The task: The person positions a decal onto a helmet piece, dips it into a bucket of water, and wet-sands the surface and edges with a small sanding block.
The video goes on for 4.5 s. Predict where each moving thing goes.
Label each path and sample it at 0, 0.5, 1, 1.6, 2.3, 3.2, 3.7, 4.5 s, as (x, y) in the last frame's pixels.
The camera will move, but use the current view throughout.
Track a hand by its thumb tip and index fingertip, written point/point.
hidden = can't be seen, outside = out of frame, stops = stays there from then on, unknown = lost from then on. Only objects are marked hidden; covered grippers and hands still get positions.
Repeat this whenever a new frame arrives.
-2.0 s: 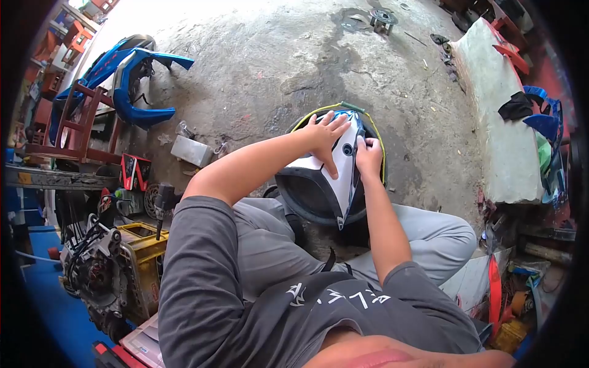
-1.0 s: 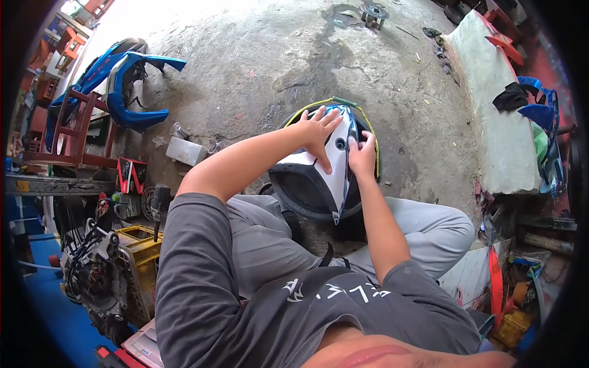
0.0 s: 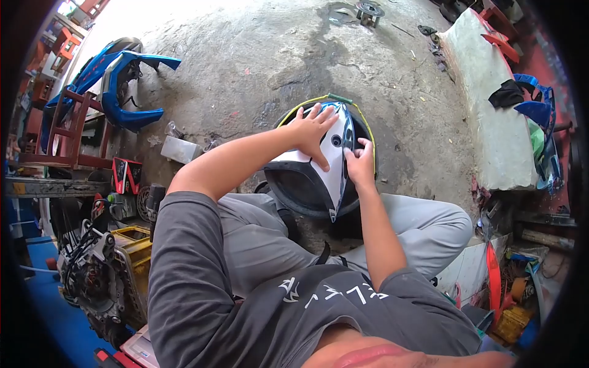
small dark sanding block: (355, 148) (356, 144) (356, 135) (356, 135) (356, 149) hidden hidden hidden
right hand: (346, 150)/(359, 141) (347, 141)/(356, 138) (348, 130)/(353, 130) (348, 132)/(348, 137) (349, 142)/(354, 145) (351, 124)/(350, 133) (351, 124)/(352, 129) (348, 143)/(347, 149)

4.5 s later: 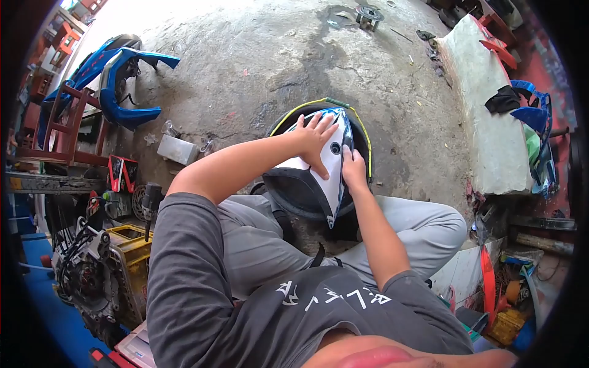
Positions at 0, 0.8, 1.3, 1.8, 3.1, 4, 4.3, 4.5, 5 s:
small dark sanding block: hidden hidden hidden hidden hidden (353, 136) (352, 138) (352, 140) (351, 148)
right hand: (345, 145)/(344, 152) (349, 121)/(345, 131) (349, 121)/(348, 132) (349, 124)/(348, 134) (342, 144)/(346, 147) (347, 126)/(350, 134) (343, 149)/(344, 157) (347, 130)/(350, 136) (346, 149)/(353, 138)

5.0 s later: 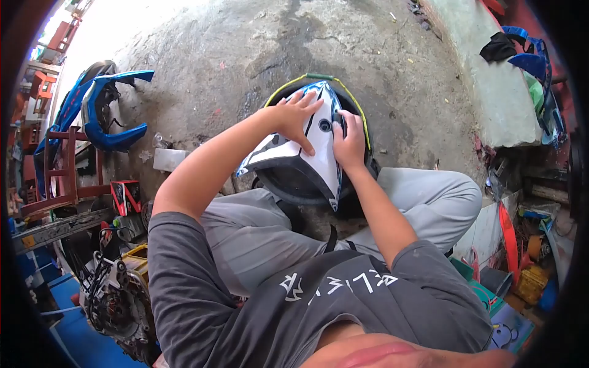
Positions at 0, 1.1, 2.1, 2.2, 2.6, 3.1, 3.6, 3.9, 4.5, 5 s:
small dark sanding block: (342, 123) (345, 124) (345, 117) (346, 115) (348, 120) (347, 118) (346, 117) (344, 108) (344, 106) (344, 112)
right hand: (336, 125)/(342, 111) (338, 123)/(346, 114) (336, 117)/(347, 105) (336, 116)/(349, 102) (337, 122)/(349, 110) (336, 121)/(347, 110) (338, 117)/(344, 112) (337, 109)/(348, 98) (337, 108)/(349, 94) (338, 112)/(349, 101)

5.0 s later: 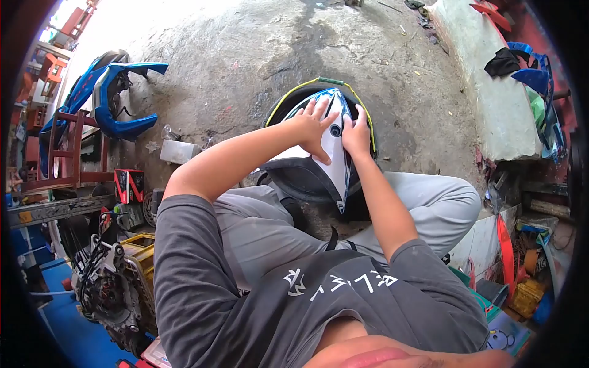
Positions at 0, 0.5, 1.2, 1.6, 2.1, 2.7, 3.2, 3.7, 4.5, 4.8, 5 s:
small dark sanding block: (352, 116) (351, 125) (352, 114) (353, 127) (353, 136) (353, 137) (352, 128) (354, 118) (353, 140) (352, 118) (352, 134)
right hand: (347, 115)/(358, 106) (345, 120)/(353, 116) (346, 108)/(349, 114) (346, 122)/(354, 119) (346, 129)/(351, 127) (345, 130)/(350, 130) (345, 124)/(351, 121) (345, 114)/(353, 116) (346, 135)/(350, 135) (344, 114)/(350, 116) (345, 130)/(349, 130)

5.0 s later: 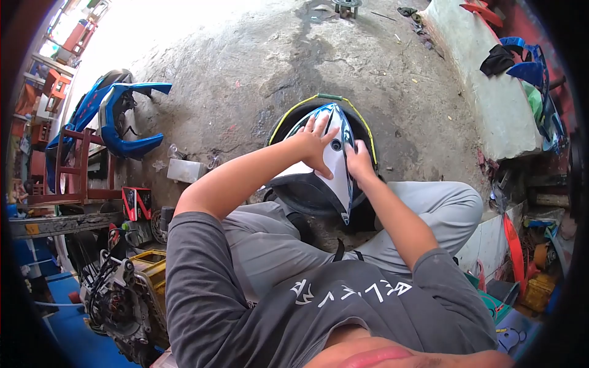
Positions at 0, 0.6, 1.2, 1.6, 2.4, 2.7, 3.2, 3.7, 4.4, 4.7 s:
right hand: (346, 144)/(350, 144) (344, 137)/(350, 134) (345, 136)/(348, 136) (344, 127)/(347, 129) (346, 127)/(347, 126) (347, 139)/(353, 133) (347, 145)/(354, 142) (347, 142)/(350, 141) (348, 138)/(352, 132) (344, 147)/(344, 134)

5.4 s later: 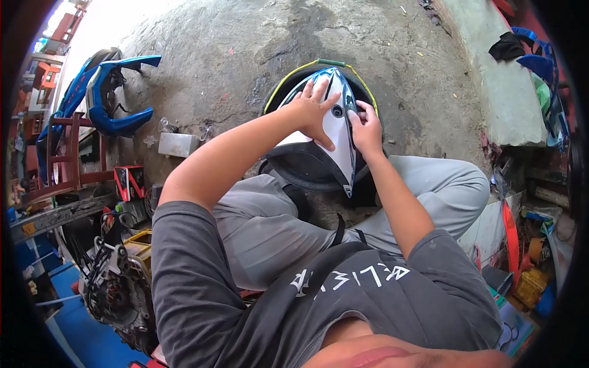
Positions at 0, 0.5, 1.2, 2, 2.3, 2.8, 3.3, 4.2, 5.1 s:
small dark sanding block: (359, 113) (357, 118) (421, 18) (354, 111) (354, 95) (353, 99) (350, 102) hidden hidden
left hand: (328, 151)/(336, 94) (327, 151)/(337, 93) (334, 107)/(334, 52) (333, 128)/(332, 82) (336, 126)/(334, 81) (334, 125)/(334, 83) stops
right hand: (349, 112)/(354, 103) (346, 116)/(349, 113) (424, 28)/(423, 22) (359, 115)/(354, 111) (359, 94)/(353, 90) (355, 105)/(351, 95) (354, 107)/(351, 102) (349, 101)/(352, 98) (351, 114)/(352, 112)

